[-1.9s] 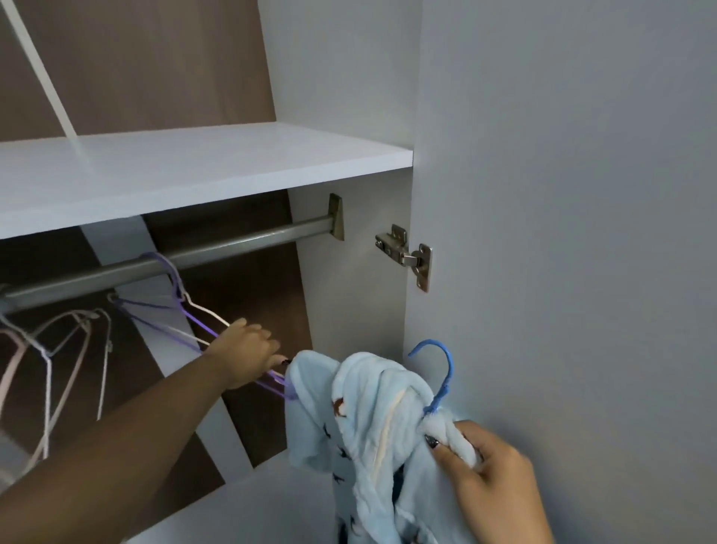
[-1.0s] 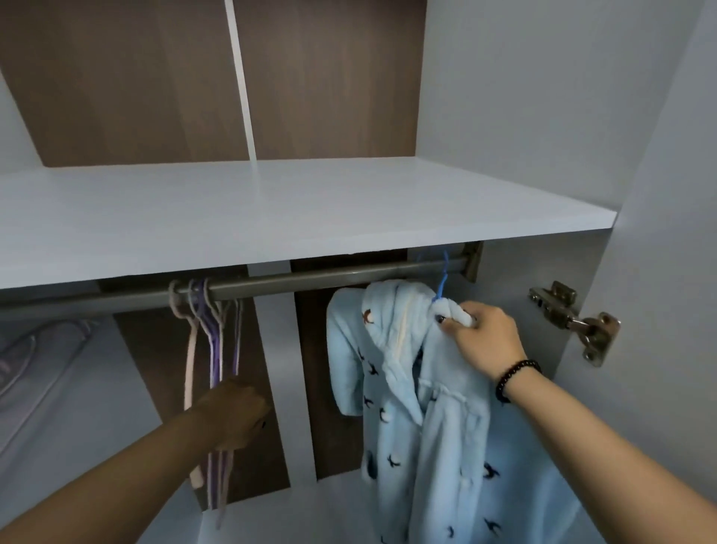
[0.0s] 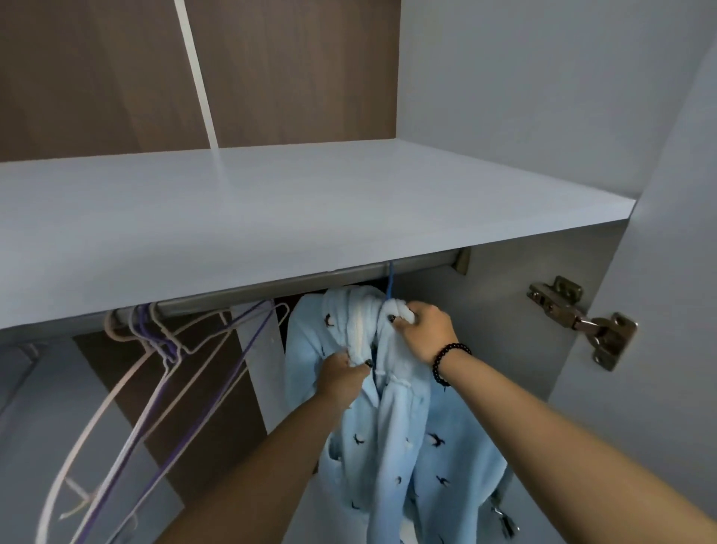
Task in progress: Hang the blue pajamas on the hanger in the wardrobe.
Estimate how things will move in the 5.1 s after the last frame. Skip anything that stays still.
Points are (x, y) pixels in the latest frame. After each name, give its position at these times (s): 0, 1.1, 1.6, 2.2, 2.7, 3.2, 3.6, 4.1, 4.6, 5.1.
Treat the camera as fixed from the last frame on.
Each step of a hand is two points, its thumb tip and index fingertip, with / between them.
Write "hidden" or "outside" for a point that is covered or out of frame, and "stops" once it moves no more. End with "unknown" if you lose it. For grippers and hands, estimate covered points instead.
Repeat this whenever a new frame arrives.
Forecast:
light blue fleece pajamas: (392, 415) (387, 434) (401, 433) (382, 415) (378, 416) (381, 416) (373, 416) (378, 424) (382, 429) (388, 438)
blue hanger: (390, 286) (373, 311) stops
left hand: (367, 364)/(363, 369) (335, 457)/(307, 482) (330, 474)/(300, 496) (332, 465)/(312, 481) (329, 444)/(318, 463) (329, 450)/(326, 449) (320, 446)/(320, 440) (329, 440)/(333, 434) (347, 444)/(357, 433) (356, 449)/(367, 437)
right hand: (398, 319)/(400, 325) (431, 459)/(423, 461) (395, 496)/(390, 497) (368, 467)/(360, 460) (377, 492)/(382, 487) (389, 431)/(419, 404) (382, 421)/(379, 404) (374, 442)/(379, 438) (380, 436)/(373, 442) (380, 432)/(372, 437)

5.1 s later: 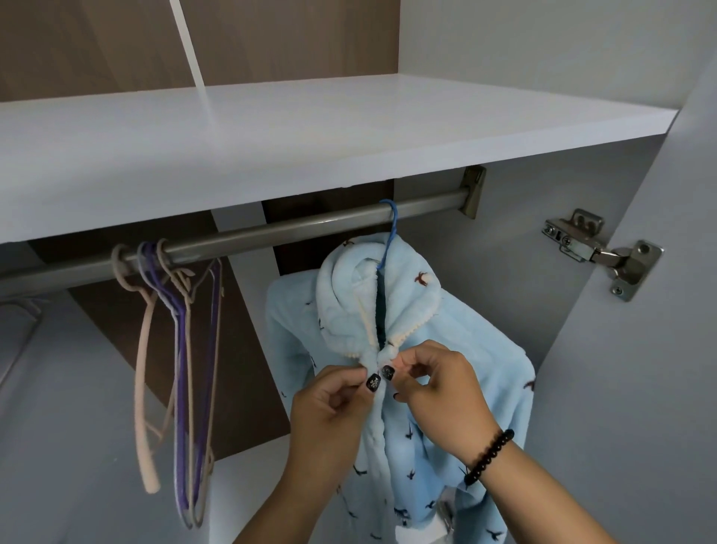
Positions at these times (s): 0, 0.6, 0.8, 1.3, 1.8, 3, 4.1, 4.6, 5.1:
light blue fleece pajamas: (401, 376) (403, 384) (405, 387) (399, 383) (394, 391) (394, 385) (384, 368) (389, 383) (378, 376)
blue hanger: (388, 249) (388, 249) (388, 249) (388, 249) (388, 249) (388, 249) (386, 227) (386, 235) (372, 237)
left hand: (370, 388)/(381, 374) (380, 370)/(377, 363) (389, 364)/(385, 363) (399, 348)/(401, 352) (396, 344)/(393, 348) (380, 358)/(388, 354) (387, 275)/(380, 272) (401, 324)/(383, 325) (400, 312)/(382, 300)
right hand: (392, 371)/(385, 376) (405, 360)/(388, 365) (409, 358)/(395, 363) (401, 363)/(402, 342) (398, 353)/(410, 363) (397, 353)/(392, 371) (402, 317)/(402, 336) (400, 256)/(384, 264) (375, 237)/(369, 252)

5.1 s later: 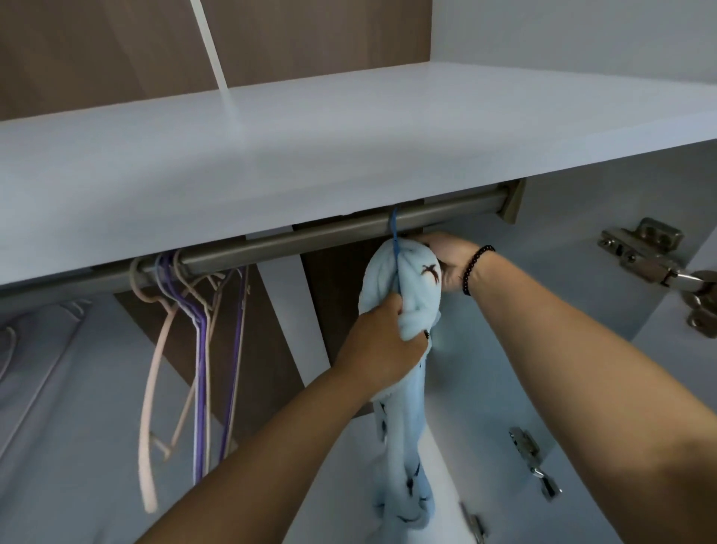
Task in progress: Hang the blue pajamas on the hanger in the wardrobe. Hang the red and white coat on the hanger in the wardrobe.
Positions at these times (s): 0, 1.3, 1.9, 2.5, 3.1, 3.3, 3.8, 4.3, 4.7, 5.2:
light blue fleece pajamas: (403, 387) (401, 373) (412, 383) (472, 382) (455, 382) stops
blue hanger: (395, 247) (384, 283) (391, 265) (483, 250) (488, 261) (488, 261) (488, 261) (488, 261) hidden hidden
left hand: (425, 328)/(405, 315) (386, 420)/(393, 395) (370, 406)/(376, 379) (406, 411)/(417, 396) (422, 459)/(432, 440) (454, 516)/(451, 477) outside unknown
right hand: (400, 243)/(394, 260) (414, 352)/(389, 351) (439, 345)/(438, 296) (527, 328)/(533, 304) (506, 440)/(522, 383) (512, 500)/(517, 440) outside unknown

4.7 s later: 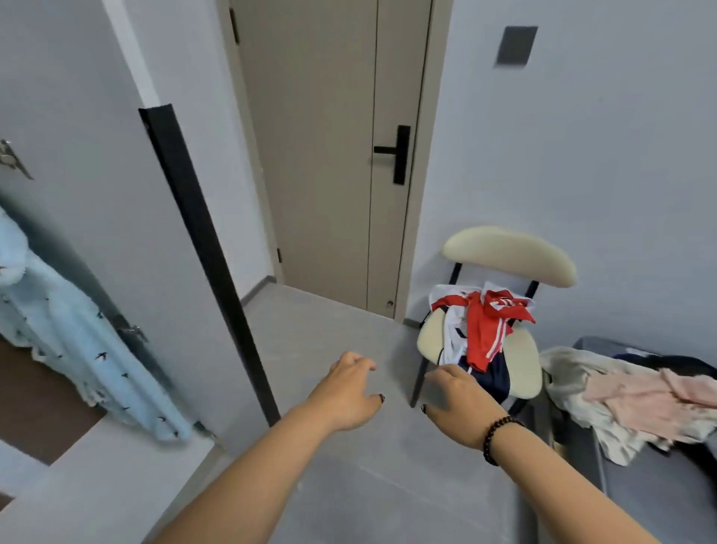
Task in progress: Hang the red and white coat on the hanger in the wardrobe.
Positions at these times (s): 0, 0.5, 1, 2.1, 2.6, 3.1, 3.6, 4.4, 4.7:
red and white coat: (479, 323) (479, 323) (479, 323) (483, 317) (478, 330) (478, 317) (487, 290) (452, 243) (409, 255)
left hand: (382, 390)/(375, 361) (490, 342)/(483, 316) (504, 284)/(497, 263) (496, 260)/(487, 252) (486, 273)/(475, 267) (490, 270)/(486, 270) (505, 241)/(500, 235) (448, 169)/(456, 164) (430, 160)/(447, 149)
right hand: (422, 403)/(424, 373) (534, 364)/(527, 347) (535, 310)/(531, 306) (509, 282)/(505, 285) (491, 285)/(487, 286) (502, 274)/(493, 264) (498, 226)/(493, 216) (466, 214)/(460, 191) (440, 205)/(443, 196)

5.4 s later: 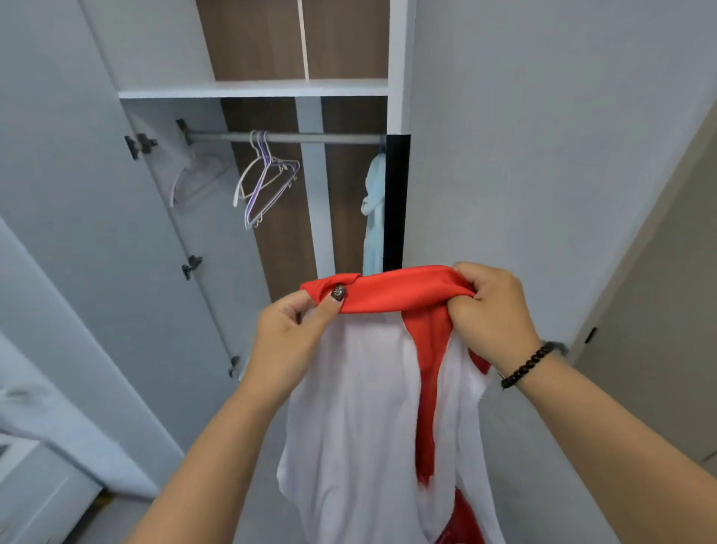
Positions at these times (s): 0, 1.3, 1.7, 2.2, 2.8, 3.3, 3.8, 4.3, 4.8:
red and white coat: (387, 398) (194, 292) (229, 320) (210, 221) (205, 289) (207, 268) (208, 214) (215, 192) (219, 199)
left hand: (346, 294)/(346, 308) (180, 266)/(159, 258) (168, 264)/(172, 267) (184, 204)/(190, 197) (186, 237)/(193, 240) (163, 209)/(186, 225) (208, 172)/(214, 181) (213, 162)/(218, 173) (219, 170)/(224, 177)
right hand: (462, 305)/(465, 308) (222, 208)/(227, 177) (311, 266)/(312, 263) (250, 214)/(247, 203) (258, 254)/(259, 250) (268, 252)/(262, 259) (259, 222)/(265, 220) (261, 168)/(268, 174) (275, 160)/(274, 164)

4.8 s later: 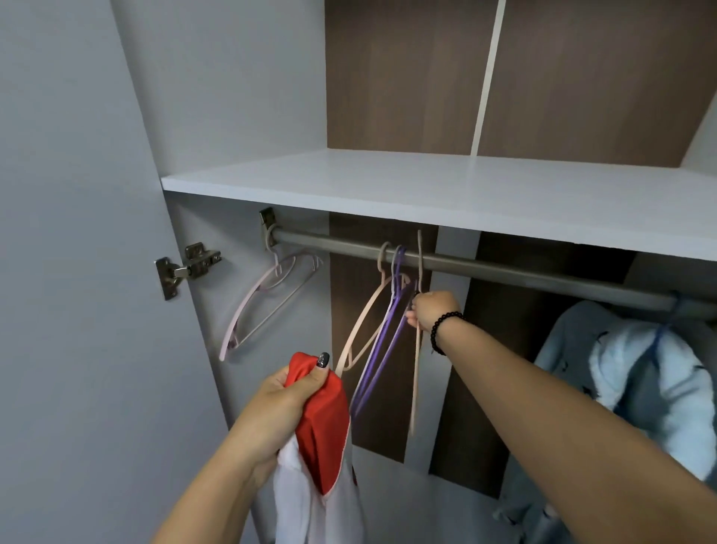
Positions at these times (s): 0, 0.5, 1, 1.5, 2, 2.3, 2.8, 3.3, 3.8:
red and white coat: (317, 454) (291, 499) outside outside outside outside hidden hidden hidden
thin peach wire hanger: (419, 331) (483, 373) outside outside outside outside outside outside hidden
left hand: (327, 367)/(334, 382) (313, 415)/(316, 425) outside outside outside outside outside unknown
right hand: (417, 300)/(412, 305) (484, 331)/(477, 337) (506, 539)/outside outside unknown

